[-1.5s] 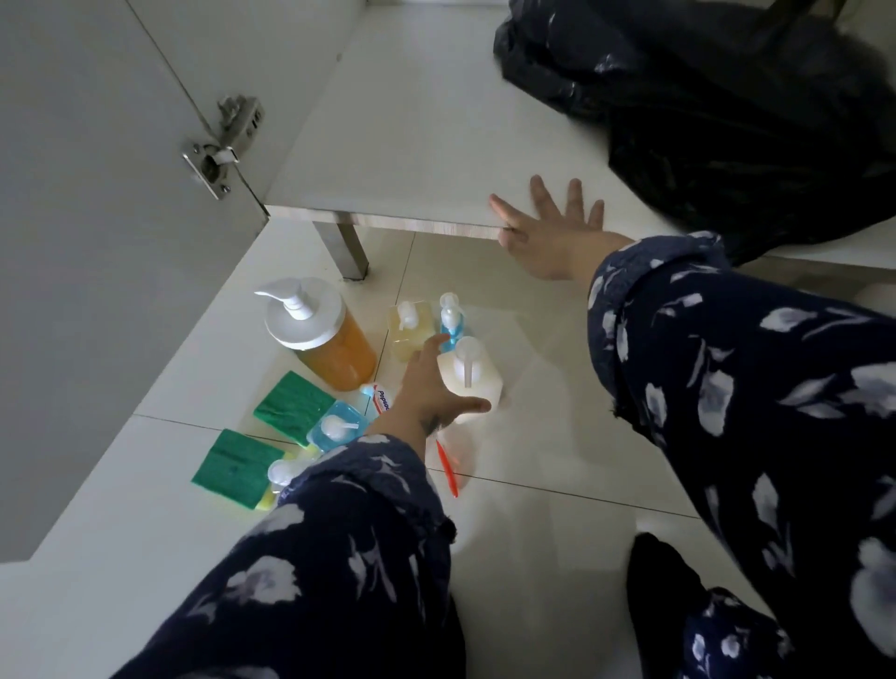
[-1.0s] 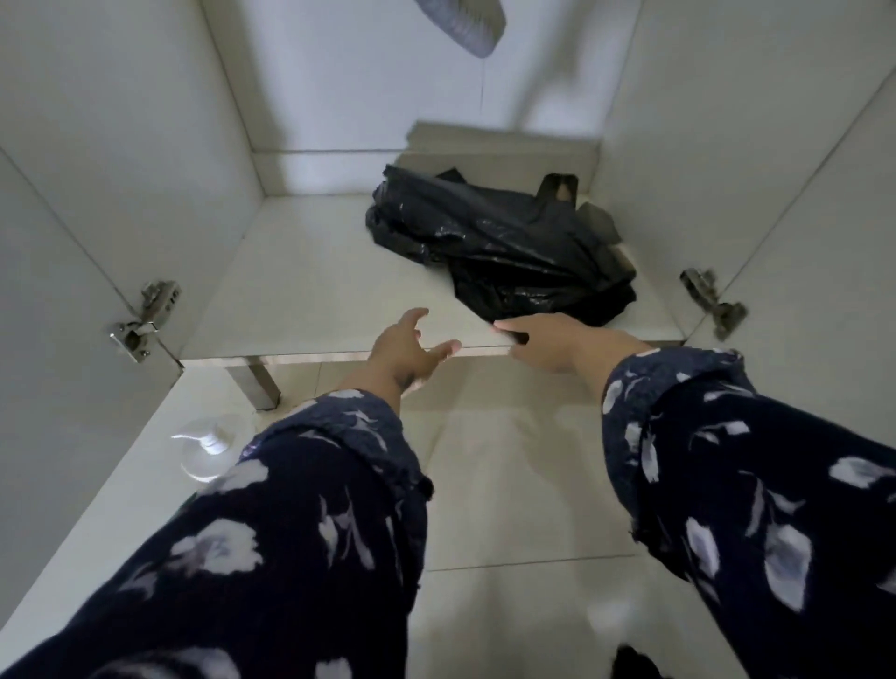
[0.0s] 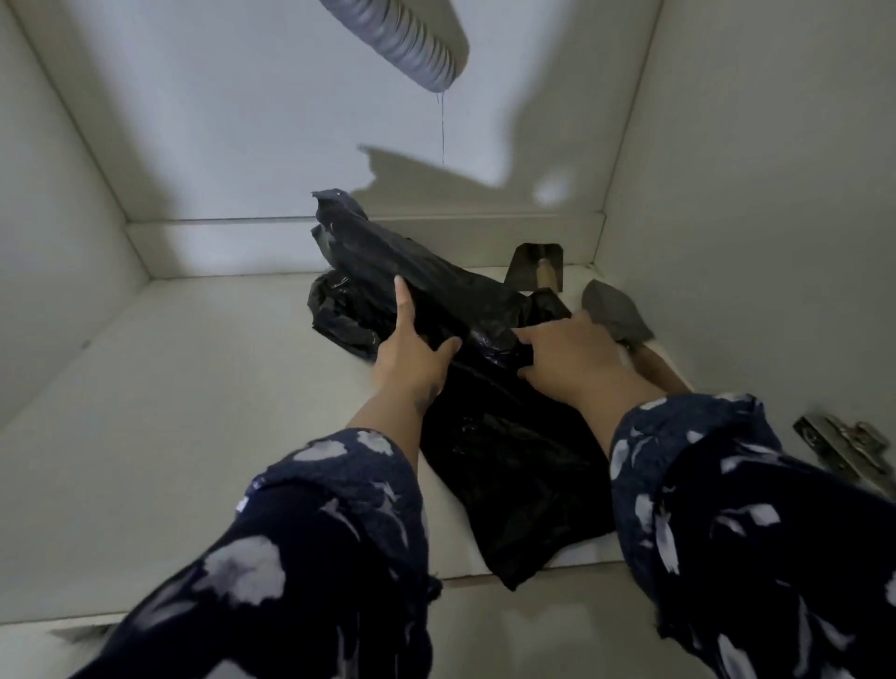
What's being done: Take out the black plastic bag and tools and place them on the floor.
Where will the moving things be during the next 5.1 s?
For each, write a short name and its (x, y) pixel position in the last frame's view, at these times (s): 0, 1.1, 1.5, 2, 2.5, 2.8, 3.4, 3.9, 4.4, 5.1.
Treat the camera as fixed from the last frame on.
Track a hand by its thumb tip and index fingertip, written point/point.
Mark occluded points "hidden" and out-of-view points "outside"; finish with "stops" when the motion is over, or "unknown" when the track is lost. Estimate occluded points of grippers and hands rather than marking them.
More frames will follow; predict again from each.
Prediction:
black plastic bag: (483, 385) (495, 529) outside outside outside outside stops
small hoe with wooden handle: (543, 276) (543, 276) (543, 276) (543, 276) (543, 276) (543, 276) (548, 337) (540, 332) (543, 371) (659, 599)
metal trowel with wooden handle: (627, 330) (627, 330) (627, 330) (627, 330) (627, 330) (627, 330) (627, 330) (621, 323) (621, 363) outside
left hand: (459, 332)/(394, 270) (513, 541)/(440, 441) outside outside outside outside (607, 442)/(579, 396) (583, 410)/(548, 362) (581, 507)/(555, 391) outside
right hand: (517, 357)/(500, 327) (640, 551)/(581, 438) outside outside outside outside (658, 428)/(647, 389) (658, 370)/(645, 373) (678, 420)/(662, 417) outside

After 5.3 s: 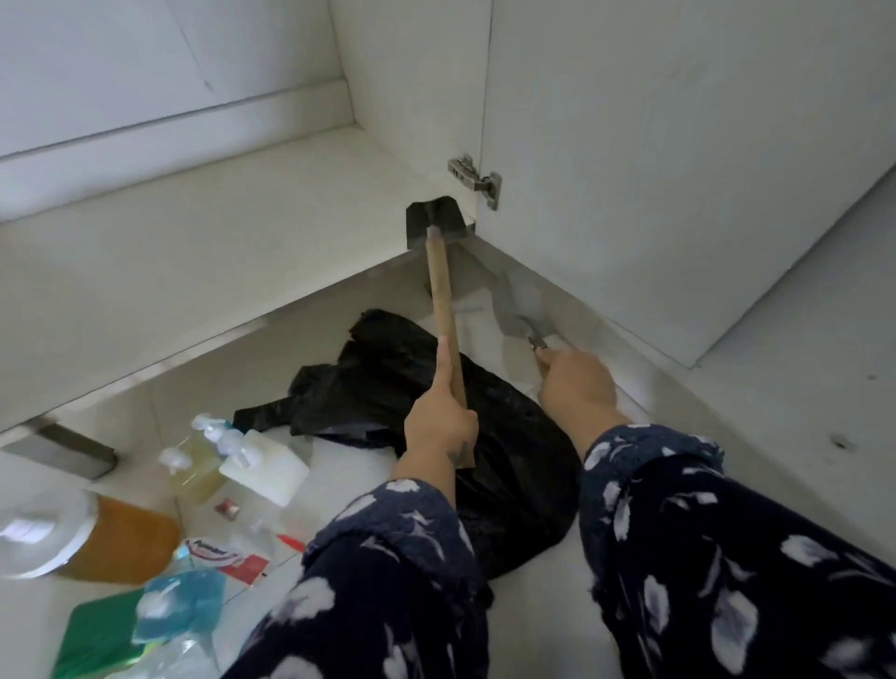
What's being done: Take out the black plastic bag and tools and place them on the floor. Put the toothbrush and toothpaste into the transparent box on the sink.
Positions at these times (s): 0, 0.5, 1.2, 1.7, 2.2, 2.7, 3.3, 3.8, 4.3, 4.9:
small hoe with wooden handle: (444, 308) (501, 391) (511, 403) (512, 378) stops
metal trowel with wooden handle: (518, 316) (552, 386) (553, 385) (560, 447) stops
red and white toothpaste tube: (224, 560) (224, 560) (224, 560) (224, 560) (221, 549) (238, 546) outside hidden hidden hidden
red-handled toothbrush: (269, 532) (269, 532) (269, 532) (269, 532) (265, 537) (258, 536) (44, 603) hidden hidden hidden
left hand: (468, 411)/(435, 331) (525, 466)/(497, 402) (514, 453)/(501, 419) (344, 477)/(340, 457) (240, 567)/(236, 550) (243, 571)/(220, 550) outside unknown
right hand: (557, 377)/(539, 356) (573, 433)/(562, 420) (559, 424)/(548, 414) (390, 428)/(377, 423) (277, 534)/(262, 538) (285, 524)/(259, 524) (97, 557)/(56, 551) unknown

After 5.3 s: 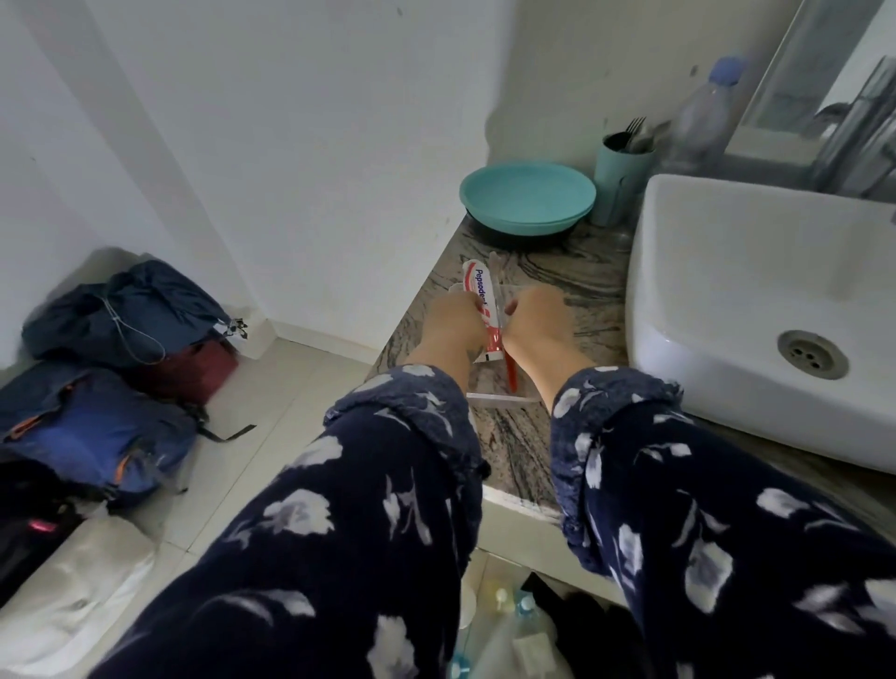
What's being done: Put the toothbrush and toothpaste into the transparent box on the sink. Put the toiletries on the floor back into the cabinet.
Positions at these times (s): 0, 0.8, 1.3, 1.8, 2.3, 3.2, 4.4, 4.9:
red-handled toothbrush: (508, 357) (506, 383) (506, 383) (506, 383) hidden hidden hidden hidden
large orange pump bottle: (455, 604) (455, 604) (455, 604) (455, 604) (455, 604) (454, 601) (499, 497) (498, 437)
left hand: (480, 325)/(478, 297) (423, 389)/(426, 356) outside/(360, 654) outside outside/(445, 670) (467, 626)/(440, 584) (502, 518)/(475, 490) (501, 460)/(479, 435)
right hand: (511, 315)/(508, 315) (479, 376)/(474, 342) outside/(422, 639) outside outside/(487, 652) (443, 621)/(451, 578) (489, 513)/(496, 482) (492, 451)/(501, 418)

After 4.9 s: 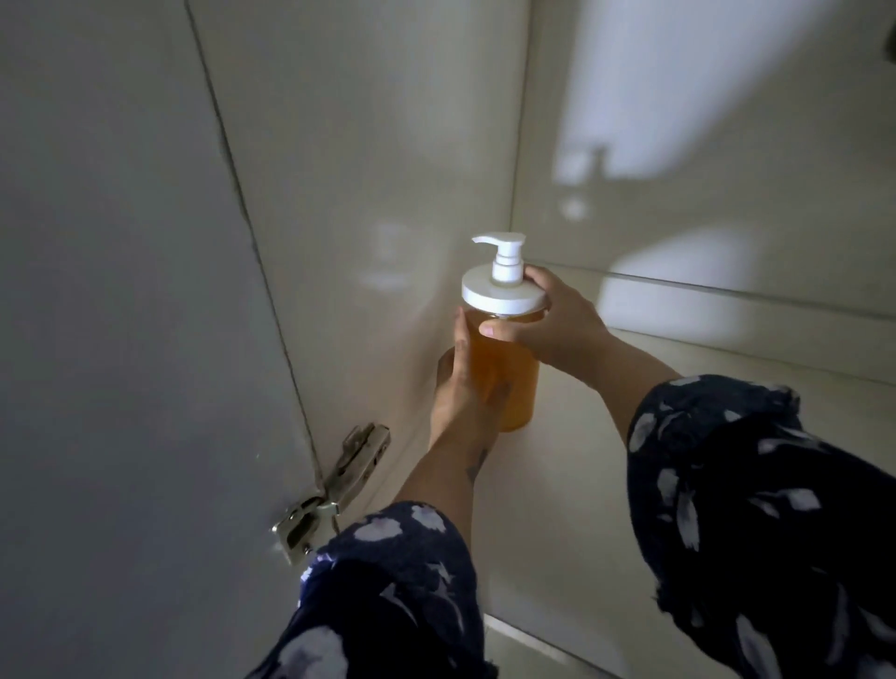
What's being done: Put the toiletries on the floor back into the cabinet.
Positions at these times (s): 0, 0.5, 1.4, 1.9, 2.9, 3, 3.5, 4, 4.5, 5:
small yellow pump bottle: outside outside outside outside outside (494, 669) (597, 472) (575, 411) stops
slim blue pump bottle: outside outside outside outside outside (610, 669) (665, 480) (625, 413) (620, 405) (620, 405)
left hand: (507, 374)/(456, 304) (496, 396)/(465, 336) outside outside outside/(418, 586) outside/(453, 533) (599, 478)/(563, 415) (572, 407)/(552, 358) (559, 456)/(529, 394) outside
right hand: (483, 323)/(506, 269) (473, 339)/(531, 251) outside outside outside/(559, 667) outside/(577, 573) (660, 487)/(653, 439) (624, 422)/(627, 364) (659, 490)/(662, 429) outside

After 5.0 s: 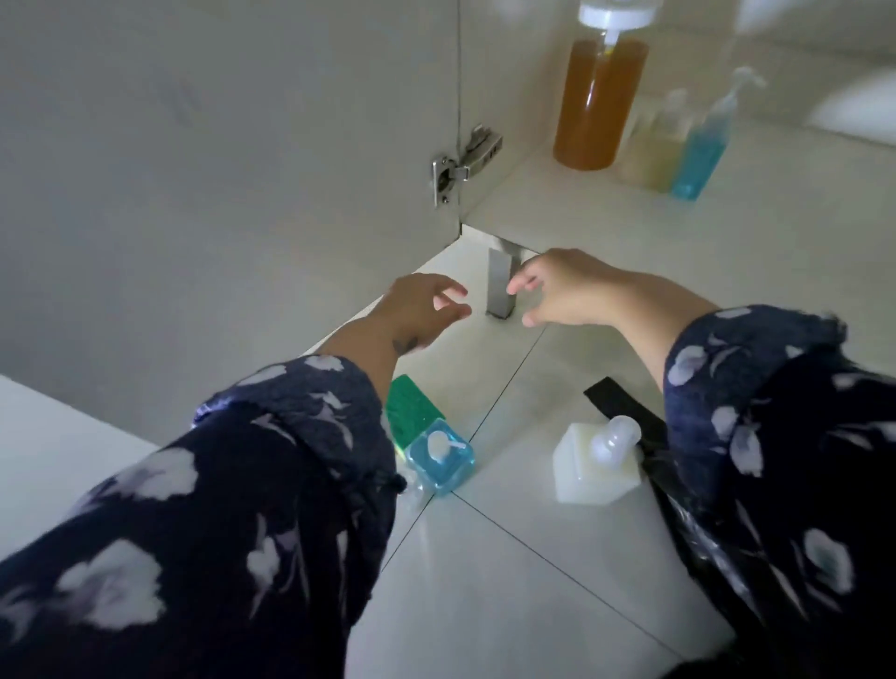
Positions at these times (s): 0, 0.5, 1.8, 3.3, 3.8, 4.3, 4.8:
clear pump bottle: (412, 483) (387, 489) (541, 222) (723, 154) stops
square blue pump bottle: (440, 456) (443, 462) (626, 247) (761, 181) (772, 179) stops
left hand: (468, 307)/(465, 297) (418, 488)/(381, 448) (564, 237)/(533, 163) (719, 154)/(724, 113) (653, 232)/(660, 212) (434, 359)/(438, 341) (364, 448)/(322, 423)
right hand: (523, 321)/(509, 289) (477, 488)/(424, 432) (640, 262)/(631, 185) (775, 187)/(807, 125) (715, 274)/(739, 233) (474, 359)/(463, 325) (397, 420)/(395, 382)

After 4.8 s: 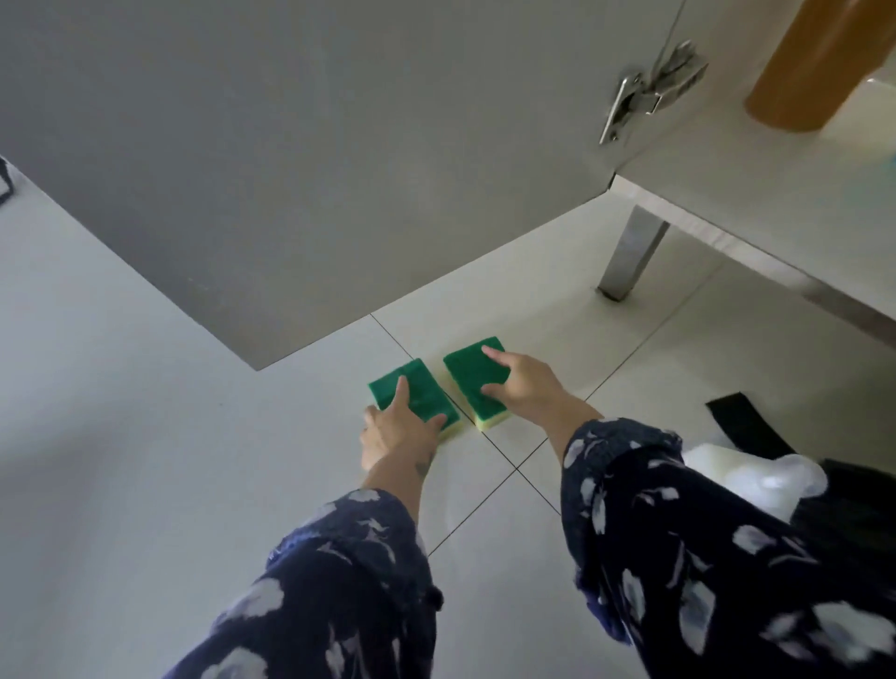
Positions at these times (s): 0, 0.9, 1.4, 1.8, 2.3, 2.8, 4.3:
green and yellow sponge: (416, 398) (491, 380) (745, 182) (766, 148) (750, 168) stops
green and yellow sponge: (480, 379) (571, 368) outside outside (804, 112) stops
left hand: (442, 411)/(400, 374) (466, 390)/(464, 345) (712, 177)/(725, 115) (745, 131)/(764, 87) (747, 196)/(701, 142) (755, 211)/(699, 150) (762, 230)/(701, 155)
right hand: (483, 390)/(485, 346) (584, 381)/(566, 312) outside outside (833, 109)/(859, 73) (836, 98)/(865, 79) (716, 475)/(794, 476)

